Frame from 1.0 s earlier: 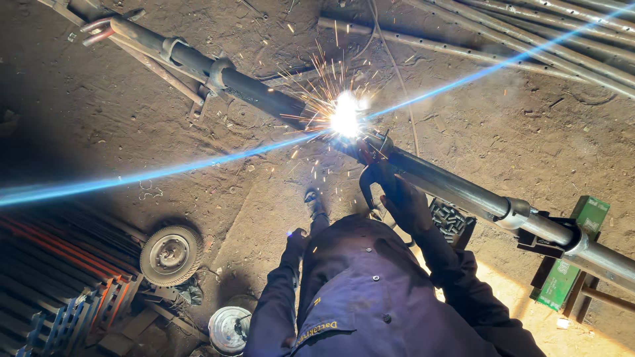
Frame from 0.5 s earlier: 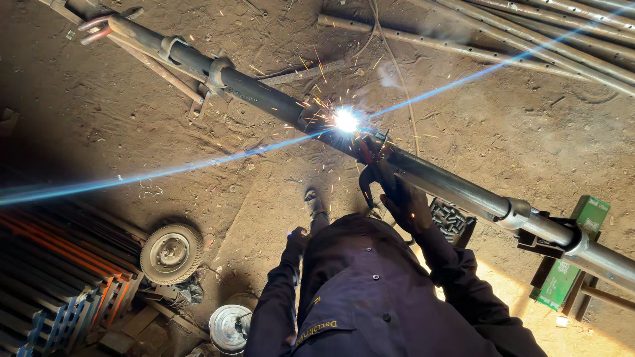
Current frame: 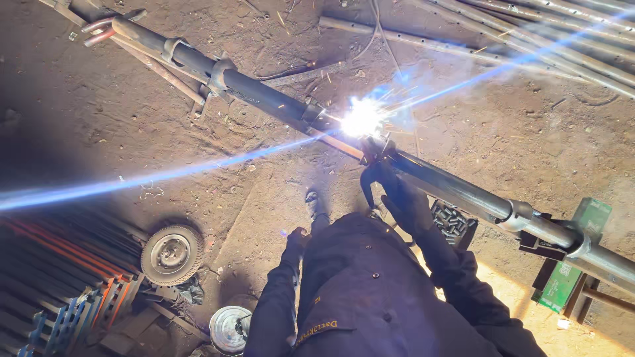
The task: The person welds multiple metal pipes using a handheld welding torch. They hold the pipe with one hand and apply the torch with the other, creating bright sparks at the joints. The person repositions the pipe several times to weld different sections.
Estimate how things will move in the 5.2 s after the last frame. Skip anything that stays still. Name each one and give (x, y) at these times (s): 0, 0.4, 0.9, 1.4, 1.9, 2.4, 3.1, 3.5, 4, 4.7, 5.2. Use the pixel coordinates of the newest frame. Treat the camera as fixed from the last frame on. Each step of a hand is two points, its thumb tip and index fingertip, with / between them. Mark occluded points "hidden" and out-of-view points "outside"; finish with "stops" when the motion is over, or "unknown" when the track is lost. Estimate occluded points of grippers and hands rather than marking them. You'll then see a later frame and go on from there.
welding electrode holder: (381, 173) (388, 175) (398, 186) (389, 203) (372, 176) (343, 171) (257, 176) (241, 161) (227, 141) (224, 138) (221, 135)
metal sleeve ring: (311, 117) (311, 117) (311, 117) (322, 124) (331, 129) stops
left hand: (314, 229)/(308, 223) (314, 220)/(308, 213) (287, 128)/(290, 126) (322, 122)/(317, 119) (308, 148)/(307, 149) (236, 122)/(221, 103) (226, 98)/(245, 75) (225, 98)/(241, 77) (228, 97)/(244, 70) (231, 99)/(246, 74) (224, 98)/(237, 68)
right hand: (383, 199)/(392, 175) (389, 203)/(402, 180) (394, 214)/(408, 195) (378, 227)/(397, 211) (365, 200)/(376, 184) (339, 194)/(348, 174) (242, 193)/(261, 182) (229, 178)/(251, 169) (216, 158)/(239, 151) (213, 154)/(237, 147) (211, 151)/(234, 146)

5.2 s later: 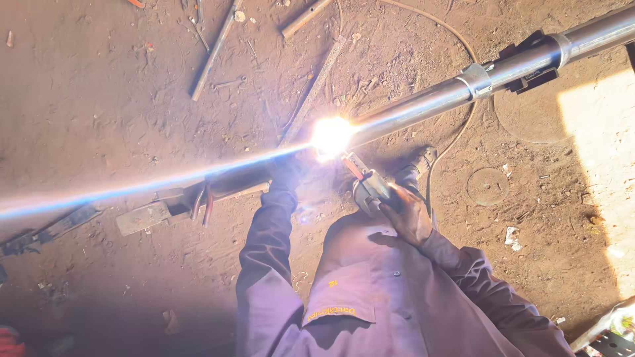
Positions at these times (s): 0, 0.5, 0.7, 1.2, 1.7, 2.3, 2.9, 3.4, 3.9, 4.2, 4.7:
welding electrode holder: (372, 185) (372, 186) (373, 187) (379, 190) (379, 198) (376, 198) (375, 196) (374, 197) (373, 194) (374, 196) (409, 191)
left hand: (329, 159)/(317, 126) (325, 163)/(308, 128) (325, 162)/(306, 126) (329, 159)/(311, 117) (326, 157)/(316, 113) (326, 156)/(317, 115) (329, 155)/(319, 115) (323, 145)/(315, 113) (317, 151)/(308, 121) (326, 159)/(313, 121) (324, 155)/(319, 128)
right hand: (382, 206)/(390, 184) (382, 207)/(389, 185) (382, 207)/(387, 185) (389, 210)/(395, 184) (388, 217)/(394, 194) (384, 215)/(390, 193) (382, 214)/(385, 195) (380, 213)/(386, 194) (380, 213)/(386, 194) (384, 213)/(387, 196) (411, 210)/(420, 188)

